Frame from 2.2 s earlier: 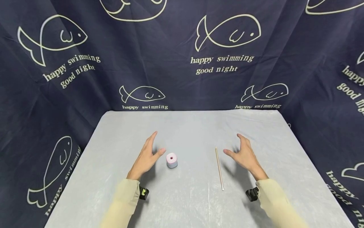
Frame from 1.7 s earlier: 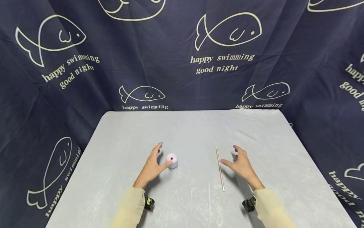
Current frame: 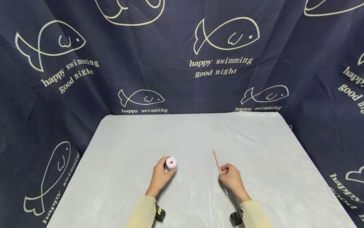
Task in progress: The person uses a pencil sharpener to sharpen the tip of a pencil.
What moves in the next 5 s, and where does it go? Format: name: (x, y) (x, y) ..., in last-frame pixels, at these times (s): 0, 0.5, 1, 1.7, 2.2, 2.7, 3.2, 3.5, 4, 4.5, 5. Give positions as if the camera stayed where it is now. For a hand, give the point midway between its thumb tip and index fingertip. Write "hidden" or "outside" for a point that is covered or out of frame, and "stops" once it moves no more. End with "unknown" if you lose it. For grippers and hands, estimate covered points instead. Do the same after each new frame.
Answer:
pink and blue pencil sharpener: (171, 164) (168, 162) (166, 156) (171, 148) (174, 152) (179, 158) (180, 160) (180, 161) (178, 165) (174, 163) (178, 166)
yellow pencil: (220, 171) (220, 163) (223, 155) (217, 149) (208, 153) (203, 157) (201, 160) (200, 161) (199, 165) (195, 163) (197, 166)
left hand: (176, 165) (174, 161) (171, 156) (174, 148) (179, 153) (184, 157) (187, 160) (188, 161) (187, 165) (183, 164) (188, 167)
right hand: (226, 175) (228, 168) (233, 161) (228, 153) (220, 156) (216, 158) (211, 161) (210, 163) (207, 165) (208, 160) (207, 166)

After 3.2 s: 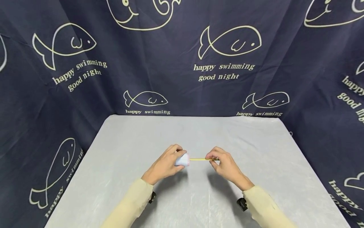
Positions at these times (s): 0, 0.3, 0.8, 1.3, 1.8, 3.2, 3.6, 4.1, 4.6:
pink and blue pencil sharpener: (182, 160) (182, 160) (181, 165) (177, 162) (180, 165) (177, 165) (181, 171) (180, 168) (177, 163)
yellow pencil: (202, 160) (202, 161) (201, 165) (197, 161) (200, 166) (198, 166) (201, 172) (200, 170) (198, 162)
left hand: (189, 160) (190, 161) (189, 165) (185, 163) (189, 167) (188, 165) (191, 172) (189, 170) (188, 161)
right hand: (212, 162) (211, 163) (208, 165) (209, 160) (209, 165) (206, 167) (207, 174) (206, 172) (208, 162)

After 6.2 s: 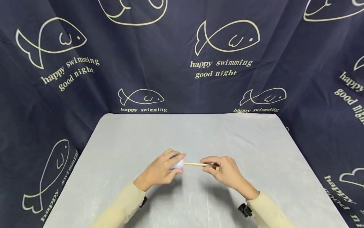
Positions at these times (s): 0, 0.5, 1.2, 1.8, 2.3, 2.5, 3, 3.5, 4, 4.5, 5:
pink and blue pencil sharpener: (177, 165) (171, 160) (179, 168) (177, 160) (172, 161) (172, 164) (177, 169) (179, 168) (175, 161) (180, 166) (174, 159)
yellow pencil: (198, 165) (191, 161) (199, 168) (197, 161) (195, 161) (195, 162) (198, 169) (199, 169) (197, 163) (200, 166) (195, 160)
right hand: (205, 167) (202, 160) (205, 170) (207, 164) (208, 160) (206, 162) (204, 169) (204, 171) (208, 163) (206, 168) (206, 160)

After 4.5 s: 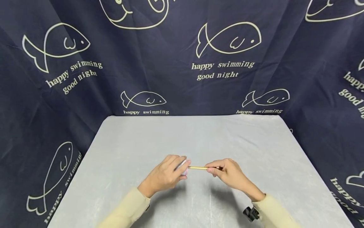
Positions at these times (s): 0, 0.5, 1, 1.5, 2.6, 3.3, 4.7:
pink and blue pencil sharpener: (182, 167) (176, 161) (178, 165) (183, 163) (183, 173) (177, 167) (175, 164)
yellow pencil: (202, 168) (197, 161) (199, 164) (203, 165) (202, 174) (199, 169) (198, 166)
left hand: (192, 169) (187, 159) (191, 164) (193, 165) (194, 176) (189, 165) (188, 162)
right hand: (209, 170) (208, 162) (206, 167) (208, 166) (208, 178) (207, 171) (209, 165)

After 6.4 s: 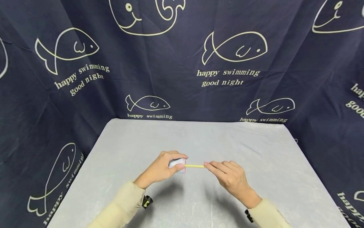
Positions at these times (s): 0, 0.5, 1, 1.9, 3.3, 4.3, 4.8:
pink and blue pencil sharpener: (177, 165) (182, 171) (181, 168) (182, 174) (183, 175) (178, 169) (182, 178)
yellow pencil: (200, 167) (203, 172) (202, 167) (202, 173) (203, 176) (202, 170) (204, 179)
left hand: (190, 163) (191, 173) (192, 166) (192, 175) (195, 175) (191, 167) (195, 178)
right hand: (211, 165) (209, 173) (211, 167) (208, 175) (210, 177) (213, 169) (211, 182)

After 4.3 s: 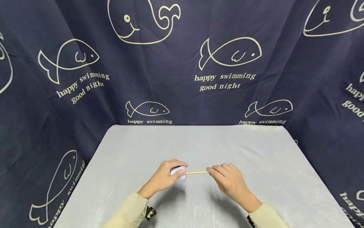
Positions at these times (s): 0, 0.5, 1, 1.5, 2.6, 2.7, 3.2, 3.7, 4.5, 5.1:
pink and blue pencil sharpener: (178, 172) (182, 181) (182, 178) (177, 175) (184, 178) (183, 176) (182, 180) (187, 187) (182, 183) (186, 181)
yellow pencil: (201, 172) (203, 181) (203, 179) (200, 177) (205, 178) (205, 176) (205, 181) (207, 188) (205, 181) (207, 183)
left hand: (190, 170) (195, 181) (193, 178) (190, 172) (196, 177) (195, 175) (196, 175) (199, 187) (195, 178) (198, 181)
right hand: (212, 171) (211, 184) (211, 181) (211, 180) (213, 180) (214, 178) (215, 179) (216, 191) (217, 180) (214, 187)

